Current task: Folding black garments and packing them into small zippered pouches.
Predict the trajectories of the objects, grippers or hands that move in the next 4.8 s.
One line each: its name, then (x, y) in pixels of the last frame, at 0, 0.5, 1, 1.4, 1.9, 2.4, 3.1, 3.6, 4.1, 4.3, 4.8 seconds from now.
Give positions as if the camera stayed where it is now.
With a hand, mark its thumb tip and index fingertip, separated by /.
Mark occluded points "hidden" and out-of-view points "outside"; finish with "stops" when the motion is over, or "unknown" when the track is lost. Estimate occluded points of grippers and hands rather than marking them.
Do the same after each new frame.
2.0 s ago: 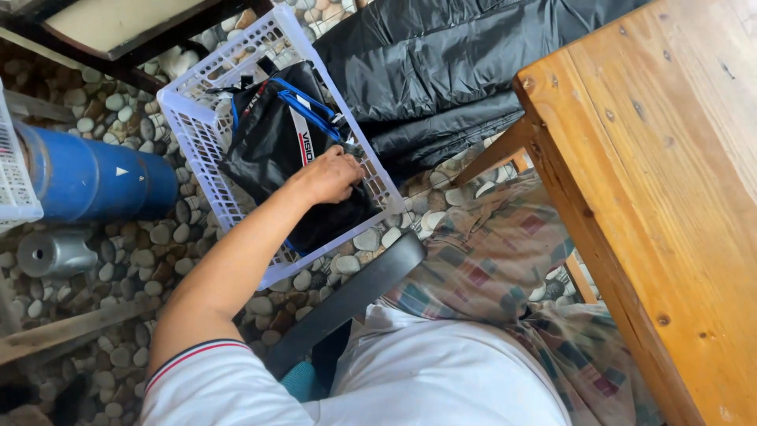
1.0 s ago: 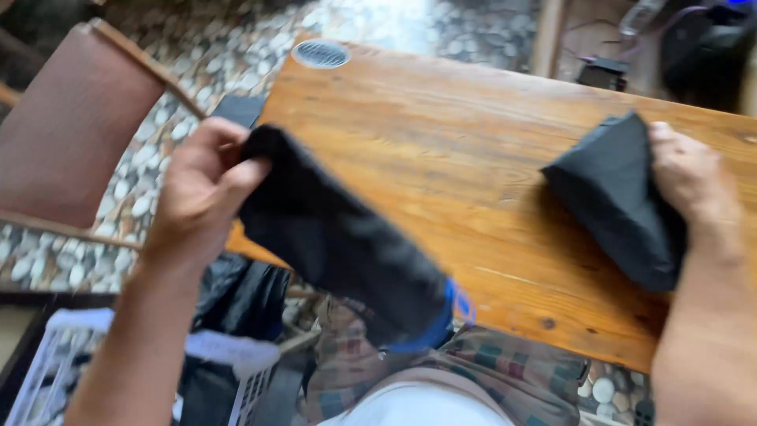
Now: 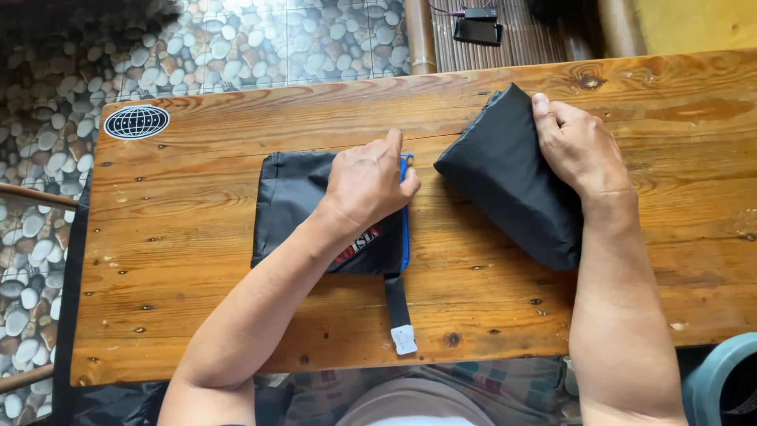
folded black garment: (515, 178) (521, 187) (463, 216) (469, 218) (470, 206) (468, 206) (462, 231) (462, 229) (450, 258) (443, 237) (468, 217)
black zip pouch with red-white lettering: (331, 215) (311, 205) (263, 226) (263, 226) (263, 226) (263, 226) (263, 226) (263, 226) (263, 226) (263, 226) (250, 222)
left hand: (410, 172)/(390, 153) (390, 152)/(383, 142) (447, 167)/(439, 132) (448, 152)/(418, 126) (419, 122)/(362, 56) (348, 106)/(293, 33) (463, 147)/(452, 113) (433, 148)/(432, 104) (516, 255)/(535, 157) (450, 151)/(408, 100) (376, 205)/(338, 162)
right hand: (538, 93)/(542, 138) (531, 131)/(529, 137) (472, 173)/(469, 136) (461, 170)/(463, 135) (467, 157)/(467, 140) (467, 155)/(467, 137) (451, 152)/(452, 136) (442, 159)/(443, 150) (430, 172)/(438, 162) (423, 178)/(432, 171) (454, 156)/(466, 156)

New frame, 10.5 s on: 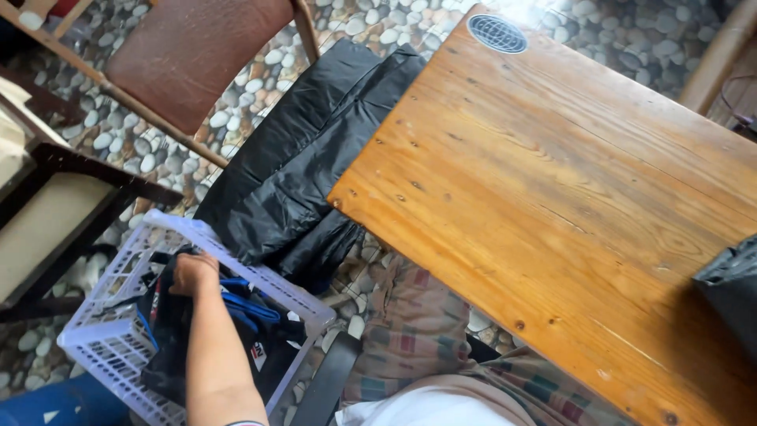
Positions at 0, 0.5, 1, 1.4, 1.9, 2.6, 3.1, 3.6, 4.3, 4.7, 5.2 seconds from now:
black zip pouch with red-white lettering: (172, 319) (98, 287) (345, 287) (710, 286) (735, 302) (616, 241) (621, 218) (717, 197) (672, 180) (721, 181) (669, 251)
left hand: (171, 288)/(170, 273) (40, 307)/(38, 305) unknown

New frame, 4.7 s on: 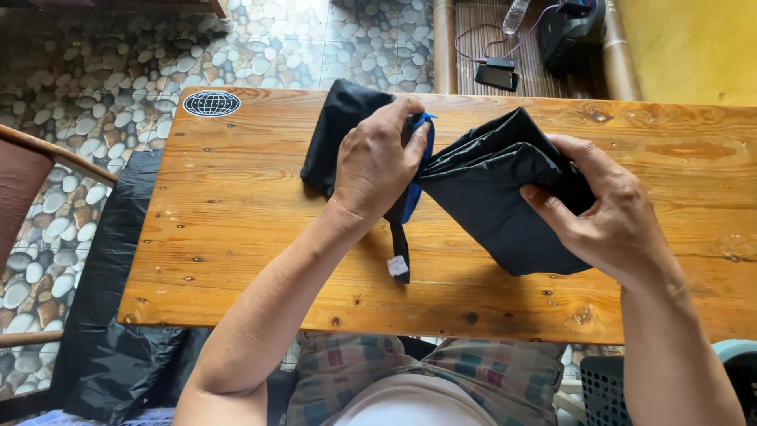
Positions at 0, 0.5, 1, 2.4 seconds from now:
folded black garment: (511, 195) (549, 197) (533, 195) (549, 200)
black zip pouch with red-white lettering: (355, 148) (382, 204) (391, 208) (335, 194)
left hand: (424, 128)/(422, 118) (435, 155)/(423, 141) (361, 199)/(346, 158) (316, 172)/(296, 155)
right hand: (532, 195)/(540, 144) (563, 168)/(559, 138) (541, 152)/(530, 128) (551, 154)/(543, 138)

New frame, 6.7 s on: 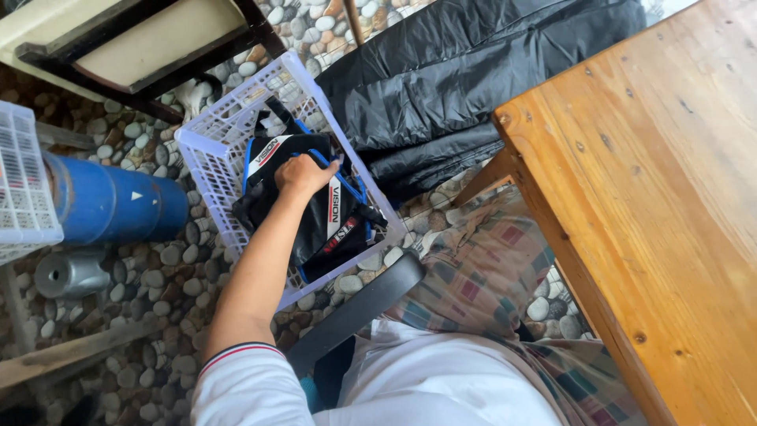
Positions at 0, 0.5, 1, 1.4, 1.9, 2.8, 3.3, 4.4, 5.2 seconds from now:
black zip pouch with white VISION stripe: (317, 215) (333, 146) outside outside outside outside outside outside outside
left hand: (336, 161)/(314, 169) (319, 123)/(308, 141) outside outside outside outside outside outside outside

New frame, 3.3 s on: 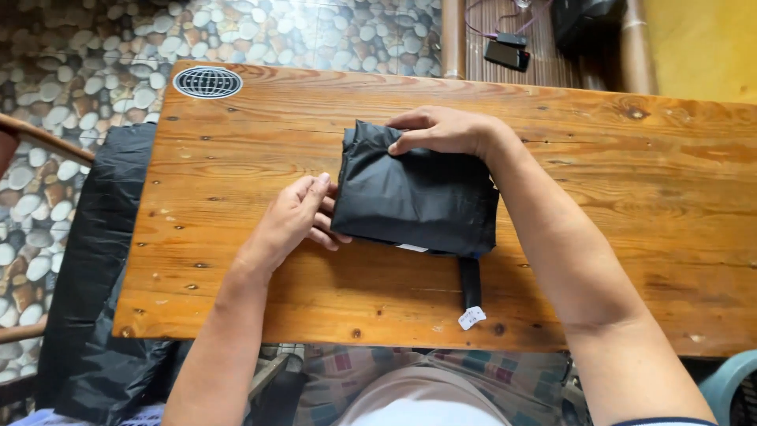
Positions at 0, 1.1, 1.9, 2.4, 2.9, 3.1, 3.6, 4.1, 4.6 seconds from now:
folded black garment: (416, 192) (608, 198) (607, 205) (599, 202) (561, 215) (557, 214) (553, 217) (559, 217) (561, 235)
black zip pouch with white VISION stripe: (414, 247) (432, 192) (444, 150) (480, 83) (469, 73) (468, 67) (473, 67) (462, 70) (457, 66)
left hand: (328, 176)/(341, 191) (399, 172)/(382, 161) (513, 106)/(502, 103) (571, 101)/(556, 83) (559, 105)/(549, 88) (562, 105)/(550, 87) (551, 109)/(539, 90) (544, 127)/(536, 110) (558, 135)/(565, 108)
right hand: (398, 149)/(381, 130) (626, 149)/(612, 128) (639, 170)/(634, 127) (618, 186)/(638, 124) (562, 175)/(590, 112) (561, 166)/(579, 120) (542, 167)/(546, 133) (538, 161)/(540, 124) (545, 158)/(569, 79)

